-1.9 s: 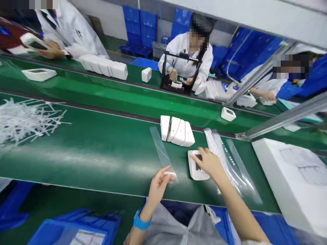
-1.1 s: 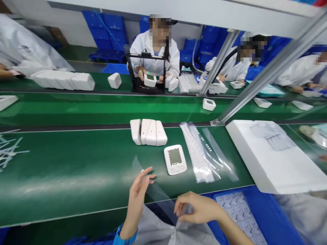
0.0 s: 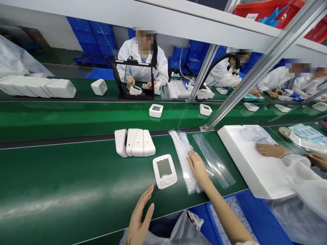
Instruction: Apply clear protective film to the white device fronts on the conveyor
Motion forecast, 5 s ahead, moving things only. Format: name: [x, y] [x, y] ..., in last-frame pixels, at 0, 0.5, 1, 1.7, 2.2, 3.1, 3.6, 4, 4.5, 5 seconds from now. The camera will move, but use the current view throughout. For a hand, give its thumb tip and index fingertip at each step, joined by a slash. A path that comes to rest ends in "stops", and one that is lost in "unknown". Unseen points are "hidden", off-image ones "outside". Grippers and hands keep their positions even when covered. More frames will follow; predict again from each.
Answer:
clear film strip with small white tabs: [188, 151] [166, 183] [152, 189] [133, 186] [132, 185] [146, 178] stops
left hand: [152, 202]/[154, 189] [149, 184]/[168, 187] [149, 232]/[162, 208] [139, 205]/[141, 195] [141, 205]/[144, 196] [155, 185]/[154, 179] [156, 183]/[154, 179] stops
right hand: [188, 157]/[186, 152] [178, 185]/[173, 193] [160, 192]/[157, 206] [142, 201]/[136, 202] [143, 197]/[140, 201] [164, 181]/[163, 184] stops

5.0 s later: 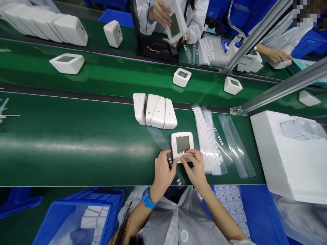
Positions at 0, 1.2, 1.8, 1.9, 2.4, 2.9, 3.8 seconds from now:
clear film strip with small white tabs: [166, 151] [158, 158] [160, 157] [155, 156] [166, 150] [166, 144] [166, 143]
left hand: [175, 158]/[171, 153] [165, 177]/[164, 167] [166, 175]/[167, 165] [165, 170]/[164, 160] [181, 158]/[172, 146] [185, 156]/[173, 141] [187, 156]/[173, 141]
right hand: [183, 157]/[181, 159] [170, 175]/[167, 176] [176, 180]/[173, 182] [182, 176]/[180, 178] [194, 155]/[193, 158] stops

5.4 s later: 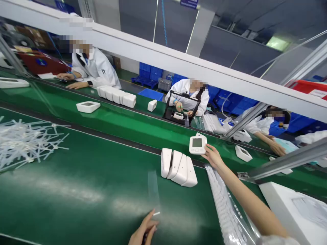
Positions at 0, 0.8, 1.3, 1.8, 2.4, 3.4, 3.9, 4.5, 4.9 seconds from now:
white monitor device with gray screen: [198, 145] [196, 130] [199, 120] stops
white monitor device with gray screen: [191, 173] [191, 173] [191, 173] [191, 173] [191, 172] [189, 213] [187, 227] [191, 226] [188, 223]
clear film strip with small white tabs: [154, 197] [159, 207] [167, 211] [166, 208] [157, 204] [172, 187] [145, 207] [157, 198] [147, 221]
left hand: [153, 226]/[155, 211] [157, 211]/[157, 215] [165, 209]/[167, 211] [168, 227]/[166, 207] [161, 224]/[161, 207] [176, 211]/[179, 203] [163, 235]/[153, 213] [180, 231]/[170, 205] outside/[167, 221]
right hand: [203, 144]/[205, 144] [189, 132]/[191, 130] [173, 220]/[170, 216] [176, 223]/[172, 224] [191, 178]/[191, 180] [211, 215]/[210, 215] [208, 224]/[207, 225] outside outside

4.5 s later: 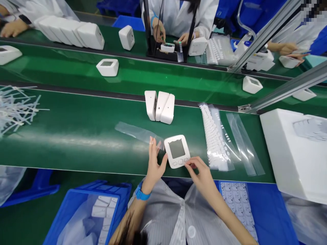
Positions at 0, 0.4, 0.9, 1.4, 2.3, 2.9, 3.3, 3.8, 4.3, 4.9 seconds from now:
clear film strip with small white tabs: [141, 135] [136, 151] [134, 152] [141, 144] [137, 143] [137, 145] [137, 144] [137, 144] [136, 145] [145, 135]
left hand: [167, 154]/[155, 139] [167, 163]/[152, 149] [168, 164]/[156, 151] [164, 165]/[166, 165] [166, 164]/[162, 152] [170, 163]/[162, 151] [170, 163]/[162, 151] [170, 164]/[162, 151] [170, 165]/[161, 151] [164, 160]/[159, 146]
right hand: [187, 164]/[185, 167] [176, 162]/[176, 165] [176, 162]/[175, 166] [168, 163]/[169, 167] [176, 162]/[177, 165] [175, 162]/[176, 166] [175, 162]/[176, 166] [177, 161]/[178, 164] [185, 150]/[186, 149] [181, 144]/[180, 136]

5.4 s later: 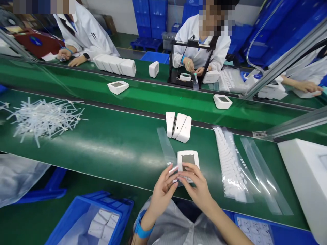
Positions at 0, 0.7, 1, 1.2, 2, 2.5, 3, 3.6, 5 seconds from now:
clear film strip with small white tabs: [169, 153] [169, 154] [171, 154] [166, 155] [168, 155] [167, 155] [167, 147] [168, 144] [168, 143]
left hand: [177, 183]/[173, 166] [173, 177]/[166, 162] [176, 177]/[173, 169] [174, 178]/[174, 172] [175, 178]/[175, 173] [174, 177]/[175, 174] [179, 175]/[179, 165] [190, 176]/[178, 159] [190, 176]/[179, 159]
right hand: [181, 177]/[178, 175] [183, 178]/[179, 178] [181, 174]/[176, 173] [180, 172]/[176, 173] [179, 172]/[178, 174] [181, 174]/[180, 176] [198, 177]/[198, 181] stops

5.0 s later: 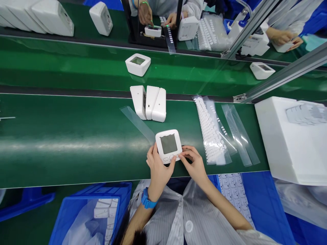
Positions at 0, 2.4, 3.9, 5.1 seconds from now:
white monitor device with gray screen: [169, 146] [180, 41] [185, 29] [185, 29]
white monitor device with gray screen: [159, 105] [159, 105] [175, 142] [172, 139]
clear film strip with small white tabs: [141, 127] [131, 135] [133, 138] [142, 135]
left hand: [173, 156]/[157, 142] [136, 156]/[133, 145] [143, 166]/[140, 151] [153, 164]/[148, 149]
right hand: [180, 154]/[179, 157] [176, 53]/[180, 50] [174, 147]/[157, 149] [155, 162]/[150, 163]

